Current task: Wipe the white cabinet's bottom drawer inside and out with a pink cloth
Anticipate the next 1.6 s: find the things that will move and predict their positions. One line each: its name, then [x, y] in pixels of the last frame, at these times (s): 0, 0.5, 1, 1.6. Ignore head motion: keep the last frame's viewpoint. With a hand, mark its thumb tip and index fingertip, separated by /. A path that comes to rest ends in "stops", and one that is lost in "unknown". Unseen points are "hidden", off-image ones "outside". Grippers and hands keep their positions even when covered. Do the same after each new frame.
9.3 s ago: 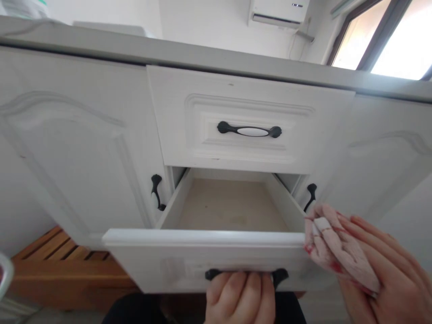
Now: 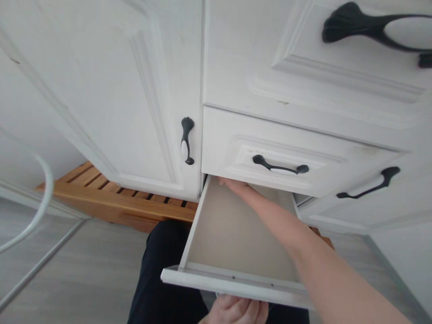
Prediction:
left hand: [259, 302]/[265, 303] [258, 316]/[266, 309] [255, 320]/[267, 309] [257, 322]/[267, 310]

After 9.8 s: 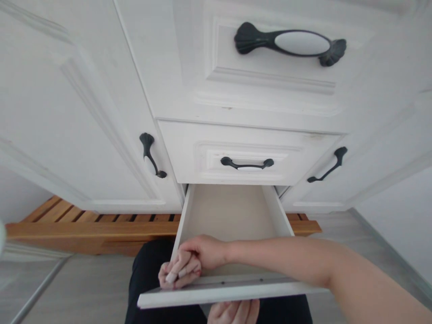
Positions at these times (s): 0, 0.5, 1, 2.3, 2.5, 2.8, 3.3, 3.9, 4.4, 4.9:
pink patterned cloth: [180, 271] [268, 261] [154, 270] [340, 285] [335, 288] [275, 264] [222, 221] [187, 192] [272, 194] [237, 203]
white drawer with black handle: [233, 281] [235, 278] [233, 282] [230, 275] [232, 272] [232, 250] [234, 227] [235, 203] stops
left hand: [250, 304]/[256, 301] [256, 302]/[257, 301] [250, 313]/[257, 303] [249, 305]/[256, 301] [253, 303]/[256, 298] [247, 291]/[250, 282] [236, 250]/[240, 237] [214, 297]/[217, 278] [216, 293]/[220, 289] [224, 287]/[221, 289]
right hand: [190, 274]/[182, 266] [269, 275]/[271, 266] [170, 279]/[150, 272] [336, 288]/[323, 288] [341, 303]/[321, 286] [270, 278]/[258, 272] unknown

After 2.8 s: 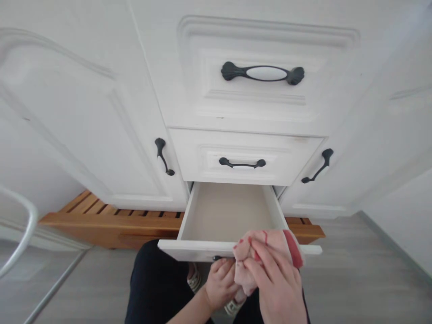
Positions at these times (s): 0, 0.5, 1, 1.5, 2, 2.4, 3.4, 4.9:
pink patterned cloth: [265, 252] [221, 214] [192, 189] [270, 193] [233, 198] [192, 198] [264, 215] [276, 211]
white drawer with black handle: [231, 245] [233, 223] [236, 201] stops
left hand: [242, 279]/[246, 273] [236, 245]/[239, 234] [216, 293]/[219, 276] [218, 290]/[222, 287] [225, 285]/[222, 287] [217, 281]/[217, 281] [222, 280]/[221, 282] unknown

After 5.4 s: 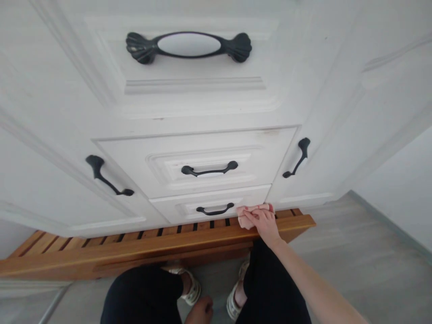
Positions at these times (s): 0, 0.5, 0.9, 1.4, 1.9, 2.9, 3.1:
pink patterned cloth: [252, 215] [244, 264] [238, 287] [243, 286] [252, 315] outside outside
white drawer with black handle and stained edge: [210, 167] [210, 167] [209, 165] [210, 168] [211, 203] stops
left hand: [207, 312]/[213, 307] [215, 230]/[217, 214] [213, 186]/[216, 168] [215, 189]/[217, 172] [219, 292]/[220, 276] [202, 315]/[214, 288] [202, 323]/[217, 296]
right hand: [254, 216]/[243, 212] [250, 271]/[245, 256] [243, 283]/[241, 268] [254, 276]/[239, 271] [266, 305]/[257, 279] outside outside

